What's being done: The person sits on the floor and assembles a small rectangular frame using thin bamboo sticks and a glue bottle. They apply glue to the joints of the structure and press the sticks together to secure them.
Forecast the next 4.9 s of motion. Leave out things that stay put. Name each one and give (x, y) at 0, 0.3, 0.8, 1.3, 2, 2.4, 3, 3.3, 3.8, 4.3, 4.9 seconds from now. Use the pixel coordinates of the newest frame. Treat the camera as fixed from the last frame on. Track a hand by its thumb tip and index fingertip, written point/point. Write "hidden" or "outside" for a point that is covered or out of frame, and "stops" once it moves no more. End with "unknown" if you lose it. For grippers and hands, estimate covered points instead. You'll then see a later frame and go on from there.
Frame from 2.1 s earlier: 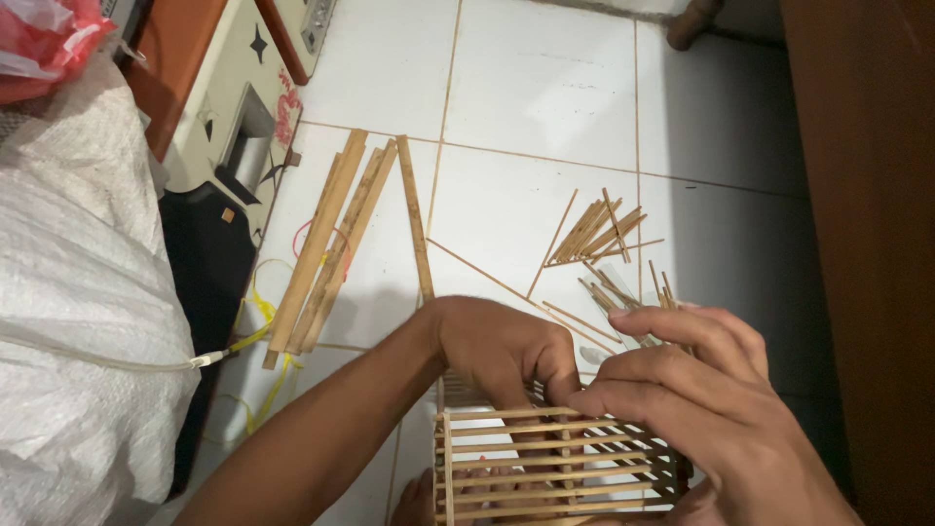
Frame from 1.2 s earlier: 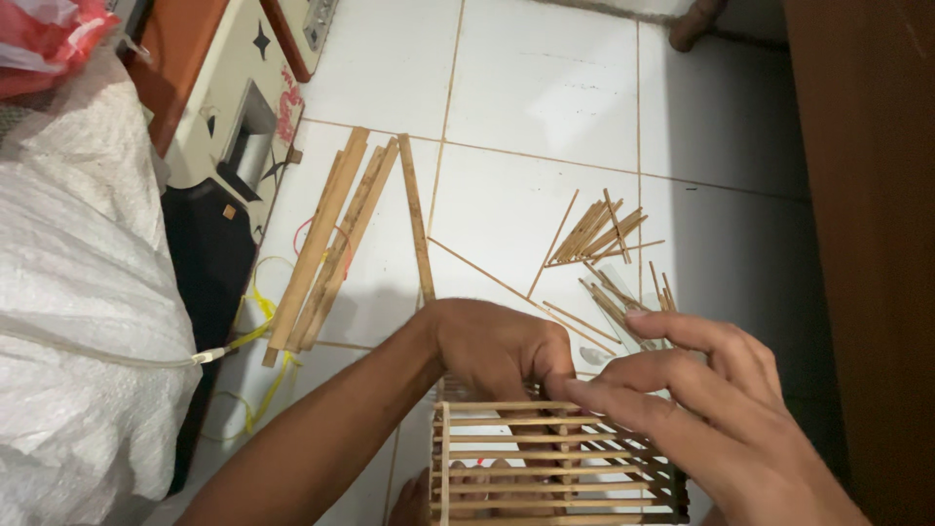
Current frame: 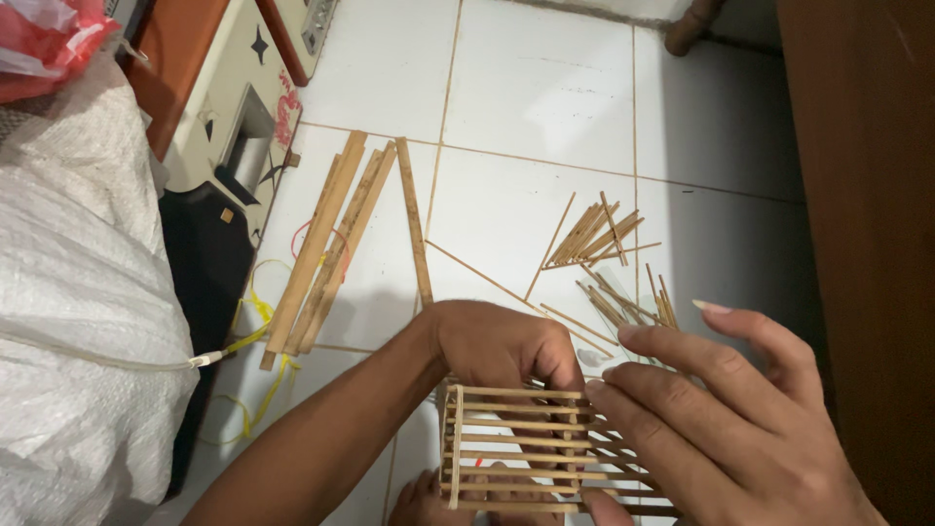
bamboo stick cage frame: (562, 450) (559, 459) (555, 456) (564, 452) (558, 444) (540, 415) (544, 412) (546, 412) (550, 394) (554, 390) (569, 395)
left hand: (539, 430)/(541, 435) (542, 437)/(552, 442) (537, 442)/(555, 446) (540, 436)/(559, 438) (537, 429)/(557, 432) (526, 401)/(547, 408) (524, 393)/(540, 401) (526, 390)/(541, 398) (518, 378)/(531, 388) (538, 387)/(558, 378) (549, 385)/(556, 358)
right hand: (580, 481)/(607, 401) (579, 492)/(593, 399) (636, 467)/(619, 371) (611, 515)/(604, 370) (606, 521)/(612, 376) (592, 499)/(640, 309) (580, 433)/(632, 353) (586, 428)/(631, 364) (583, 472)/(623, 444) (674, 410)/(646, 382) (656, 422)/(619, 385)

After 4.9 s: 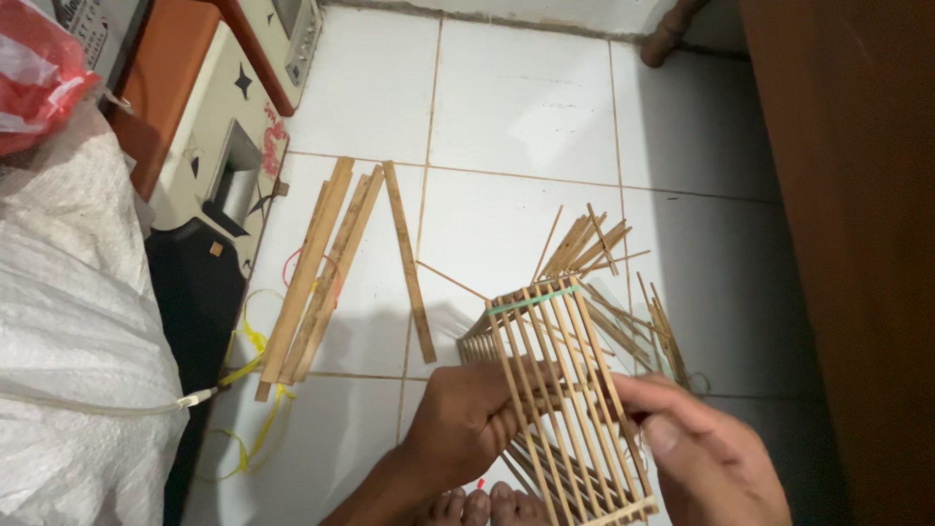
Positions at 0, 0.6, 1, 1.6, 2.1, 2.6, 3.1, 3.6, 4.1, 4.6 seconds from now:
bamboo stick cage frame: (562, 406) (561, 414) (568, 413) (577, 422) (589, 425) stops
left hand: (541, 398)/(547, 371) (534, 416)/(552, 394) (525, 428)/(530, 398) (526, 423)/(544, 402) (539, 423)/(553, 404) (546, 429)/(555, 401) (553, 418)/(559, 395) (552, 422)/(549, 396) (550, 416)/(545, 394) (543, 421)/(539, 397)
right hand: (650, 428)/(613, 392) (561, 443)/(556, 391) (561, 428)/(554, 405) (563, 437)/(559, 409) (569, 442)/(564, 420) (578, 439)/(571, 421) (576, 440)/(571, 426) (577, 440)/(564, 424) (569, 433)/(561, 421) (568, 442)/(563, 425)

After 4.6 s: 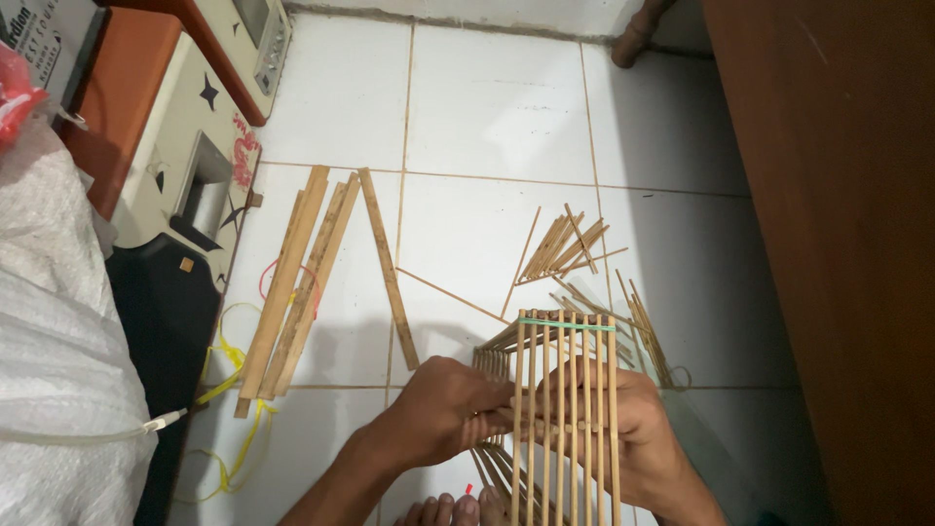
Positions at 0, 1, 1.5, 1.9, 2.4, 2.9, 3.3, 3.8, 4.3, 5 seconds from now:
bamboo stick cage frame: (564, 421) (571, 422) (576, 415) (575, 417) (575, 421) (576, 423) (551, 423) (554, 423) (548, 426) (545, 428)
left hand: (519, 424)/(514, 400) (526, 428)/(539, 402) (531, 419)/(539, 396) (530, 423)/(540, 398) (530, 432)/(538, 403) (532, 438)/(541, 406) (511, 443)/(532, 408) (530, 447)/(537, 418) (542, 446)/(540, 415) (537, 442)/(540, 407)
right hand: (541, 444)/(536, 427) (550, 441)/(542, 423) (545, 443)/(544, 408) (556, 442)/(547, 419) (568, 442)/(558, 427) (556, 441)/(547, 417) (582, 446)/(579, 398) (616, 444)/(599, 410) (633, 431)/(615, 406) (616, 484)/(623, 436)

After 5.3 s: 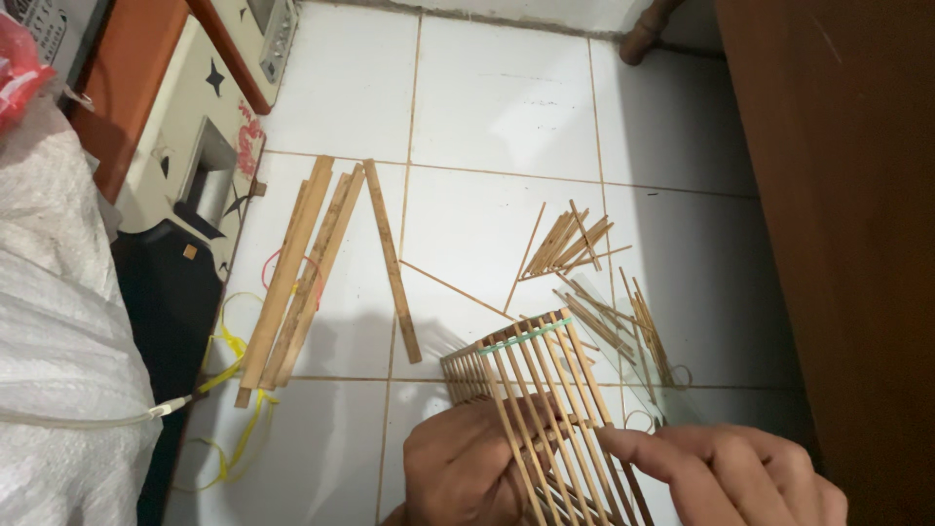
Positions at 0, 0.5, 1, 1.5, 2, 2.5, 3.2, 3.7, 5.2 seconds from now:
bamboo stick cage frame: (552, 424) (553, 425) (565, 417) (564, 418) (558, 416) (558, 414) (544, 366) (548, 366) (552, 365)
left hand: (560, 434)/(541, 401) (567, 446)/(554, 393) (597, 445)/(592, 405) (582, 441)/(570, 379) (586, 448)/(573, 391) (567, 420)/(556, 375) (580, 387)/(555, 343) (574, 373)/(551, 332) (591, 381)/(556, 308)
right hand: (622, 474)/(632, 439) (543, 483)/(610, 422) (562, 503)/(647, 433) (559, 482)/(649, 426) (548, 486)/(630, 409) (552, 493)/(617, 400) (553, 454)/(588, 345) (573, 461)/(611, 345) (553, 447)/(605, 349)

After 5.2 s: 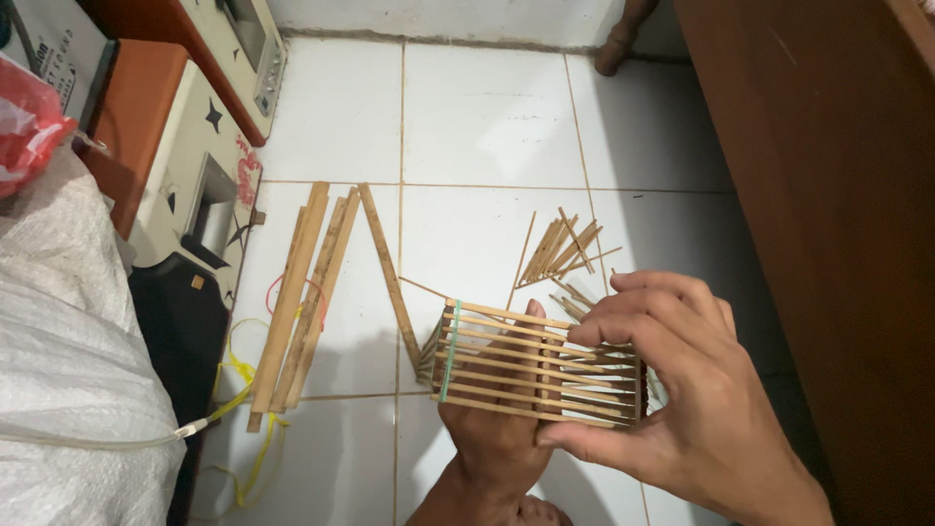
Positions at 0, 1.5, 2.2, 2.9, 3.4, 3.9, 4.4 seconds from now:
bamboo stick cage frame: (538, 362) (546, 370) (540, 390) (536, 396) (536, 398) (537, 391) (547, 377)
left hand: (574, 375)/(538, 309) (563, 430)/(543, 346) (464, 499)/(458, 400) (509, 486)/(524, 359) (497, 483)/(508, 355) (516, 462)/(512, 364) (531, 449)/(501, 349)
right hand: (543, 439)/(584, 343) (568, 429)/(595, 362) (564, 448)/(588, 377) (559, 458)/(579, 384) (561, 456)/(578, 382) (552, 455)/(573, 370) (613, 444)/(629, 424)

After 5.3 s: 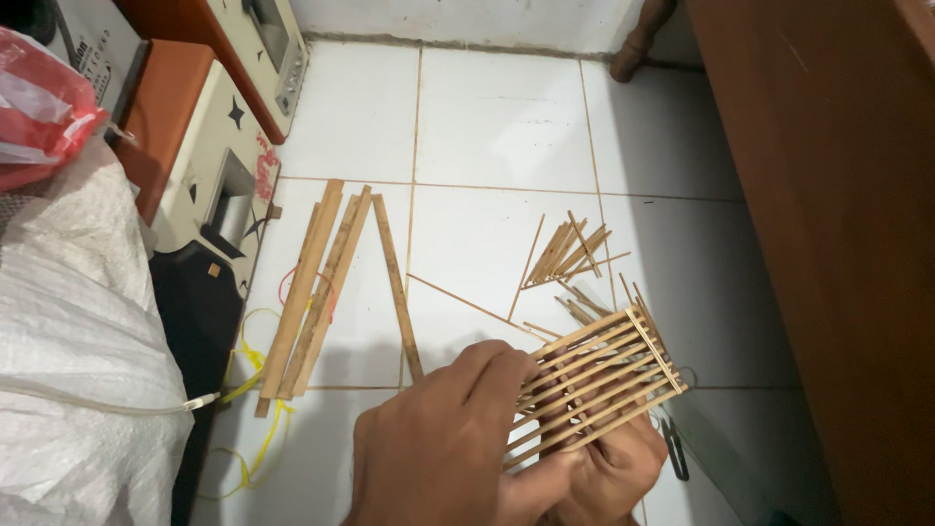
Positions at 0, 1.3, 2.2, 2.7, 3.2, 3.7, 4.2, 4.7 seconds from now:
right hand: (543, 385)/(564, 365) (547, 389)/(571, 366) (551, 386)/(571, 363) (555, 411)/(572, 369) (541, 399)/(578, 361) (552, 384)/(579, 363) stops

